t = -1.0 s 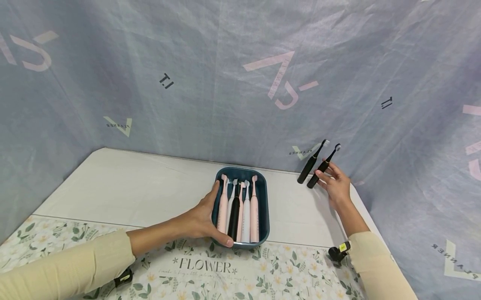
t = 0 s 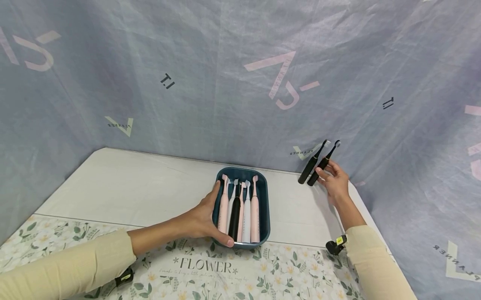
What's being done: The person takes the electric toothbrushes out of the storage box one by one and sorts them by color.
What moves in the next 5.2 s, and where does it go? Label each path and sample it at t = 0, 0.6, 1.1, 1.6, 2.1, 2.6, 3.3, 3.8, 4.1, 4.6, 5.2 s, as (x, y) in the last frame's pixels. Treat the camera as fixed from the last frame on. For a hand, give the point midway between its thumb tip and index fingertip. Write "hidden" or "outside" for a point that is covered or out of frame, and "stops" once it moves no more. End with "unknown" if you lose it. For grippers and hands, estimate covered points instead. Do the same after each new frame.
right hand: (321, 163) (318, 168) (319, 174) (318, 181) (315, 186) (306, 188) (291, 188) (282, 188) (278, 187) (271, 186) (264, 184)

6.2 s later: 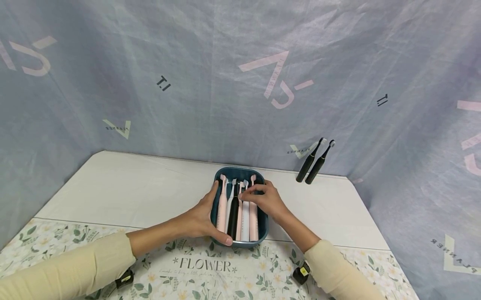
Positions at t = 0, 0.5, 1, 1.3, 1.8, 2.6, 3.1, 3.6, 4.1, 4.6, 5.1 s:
black electric toothbrush: (234, 210) (234, 210) (234, 211) (236, 211) (247, 210) (247, 209) (251, 205) (255, 199) (258, 194) (261, 186) (264, 183)
right hand: (243, 197) (239, 199) (238, 201) (239, 201) (242, 200) (246, 196) (251, 191) (259, 184) (262, 180) (266, 175) (270, 174)

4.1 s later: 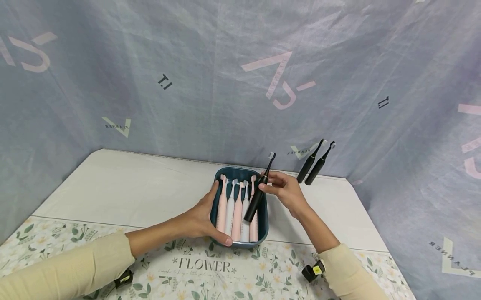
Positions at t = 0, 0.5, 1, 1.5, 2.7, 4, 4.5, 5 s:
black electric toothbrush: (259, 194) (261, 186) (265, 184) (275, 180) (295, 178) (312, 174) stops
right hand: (262, 180) (267, 176) (271, 175) (280, 170) (300, 170) (316, 168) (317, 168) (319, 166)

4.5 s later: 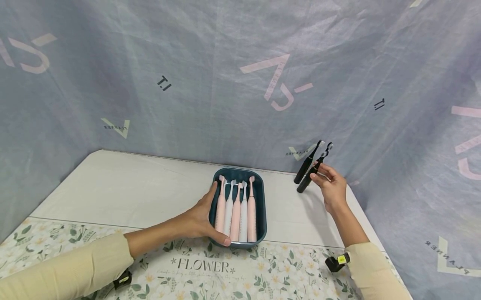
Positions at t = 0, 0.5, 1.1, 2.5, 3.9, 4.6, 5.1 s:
right hand: (315, 169) (317, 167) (315, 169) (306, 189) (275, 189) (266, 186) (258, 188)

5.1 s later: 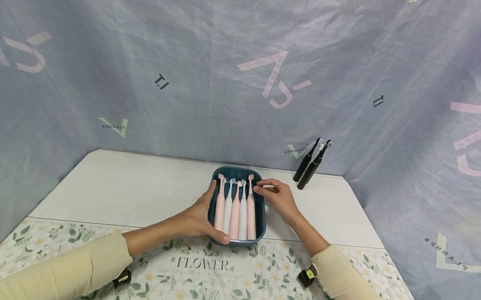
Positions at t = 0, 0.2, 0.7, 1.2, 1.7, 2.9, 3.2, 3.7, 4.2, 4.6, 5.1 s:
pink electric toothbrush: (250, 208) (250, 208) (250, 208) (251, 208) (251, 207) (256, 197) (257, 190) (256, 185) (264, 179) (269, 173) (279, 163)
right hand: (257, 186) (254, 188) (248, 193) (247, 198) (247, 198) (254, 188) (254, 183) (253, 179) (264, 171) (270, 165) (279, 156)

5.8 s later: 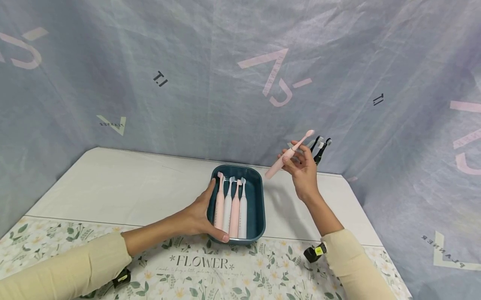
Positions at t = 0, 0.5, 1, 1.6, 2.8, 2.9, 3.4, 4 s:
pink electric toothbrush: (286, 156) (281, 157) (277, 158) stops
right hand: (287, 149) (281, 152) (275, 153) (273, 154) (274, 163) (274, 164) (274, 171) (272, 178)

